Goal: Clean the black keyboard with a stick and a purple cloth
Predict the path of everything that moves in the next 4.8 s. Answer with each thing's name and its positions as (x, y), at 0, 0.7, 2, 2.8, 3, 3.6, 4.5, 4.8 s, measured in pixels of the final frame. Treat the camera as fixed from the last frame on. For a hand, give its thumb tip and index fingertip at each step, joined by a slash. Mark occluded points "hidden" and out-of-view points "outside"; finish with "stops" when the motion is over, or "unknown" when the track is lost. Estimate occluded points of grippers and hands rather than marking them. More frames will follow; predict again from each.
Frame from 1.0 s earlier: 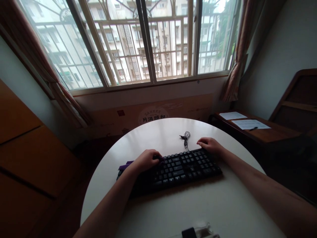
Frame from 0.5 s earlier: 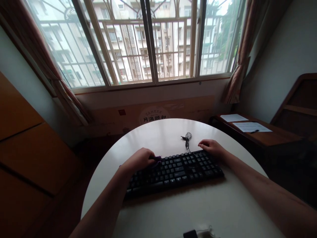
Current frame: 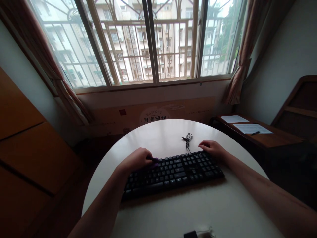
purple cloth: (151, 163) (129, 166) (134, 164) (155, 164) (156, 162) (155, 162) (140, 153) (121, 166)
left hand: (154, 161)/(152, 164) (161, 160)/(158, 161) (167, 158)/(161, 160) (160, 159)/(157, 159) (161, 159)/(158, 159) (161, 158)/(156, 159) (148, 145)/(147, 148) (130, 160)/(125, 161)

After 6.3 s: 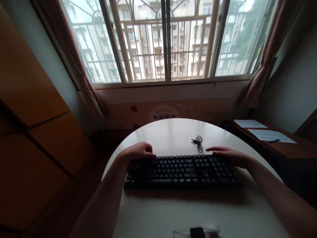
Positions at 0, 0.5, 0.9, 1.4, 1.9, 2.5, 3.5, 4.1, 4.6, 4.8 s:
purple cloth: (145, 161) (146, 162) (135, 162) (127, 162) (129, 161) (154, 161) (155, 162) (142, 159) (156, 146) (160, 150)
left hand: (156, 157)/(151, 157) (154, 158)/(146, 156) (147, 158)/(138, 156) (140, 158)/(135, 158) (143, 154)/(139, 153) (163, 157)/(161, 158) (171, 157)/(170, 158) (171, 155)/(170, 156) (162, 138)/(160, 142) (166, 140)/(163, 145)

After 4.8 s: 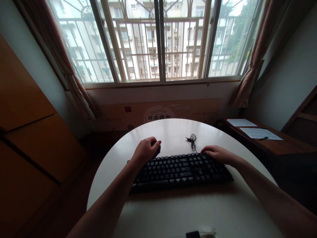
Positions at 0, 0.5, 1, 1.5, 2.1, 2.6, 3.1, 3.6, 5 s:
purple cloth: (155, 153) (167, 170) (169, 176) (194, 167) (179, 149) (192, 138) (202, 143) (204, 163) (173, 158)
left hand: (160, 141)/(157, 147) (180, 148)/(177, 154) (183, 159)/(180, 160) (180, 156)/(174, 163) (160, 148)/(158, 153) (162, 153)/(159, 158) (162, 154)/(159, 158) (173, 148)/(187, 154) (175, 149)/(176, 140)
right hand: (205, 153)/(201, 155) (195, 151)/(192, 150) (190, 160)/(191, 157) (199, 144)/(198, 143) (188, 122)/(187, 122) (196, 116)/(193, 117) (190, 129)/(188, 131) (187, 121)/(183, 117) (184, 145)/(172, 152)

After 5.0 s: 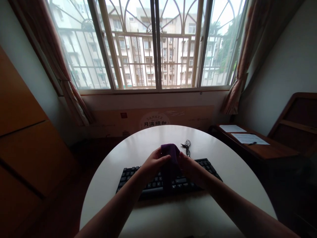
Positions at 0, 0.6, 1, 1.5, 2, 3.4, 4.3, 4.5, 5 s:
purple cloth: (170, 165) (171, 163) (174, 164) (176, 157) (174, 157) (176, 169) (173, 170) (172, 169) (170, 168)
left hand: (172, 156)/(173, 148) (169, 153)/(171, 148) (164, 156)/(161, 161) (164, 151)/(166, 149) (161, 153)/(164, 149) (161, 159)/(159, 165) stops
right hand: (180, 152)/(169, 159) (178, 156)/(175, 154) (185, 163)/(187, 166) (186, 157)/(184, 157) (189, 158)/(186, 160) (174, 159)/(167, 158) (168, 162)/(170, 164) (168, 163)/(169, 164) (168, 164)/(164, 162)

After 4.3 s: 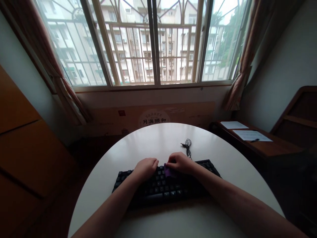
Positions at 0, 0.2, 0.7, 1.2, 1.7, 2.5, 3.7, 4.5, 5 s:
right hand: (166, 165)/(169, 166) (167, 165)/(168, 166) (167, 166)/(162, 164) (166, 166)/(162, 164) (167, 167)/(161, 165) (168, 164)/(168, 165) (168, 166)/(167, 166) (168, 166)/(168, 166) (175, 161)/(174, 162)

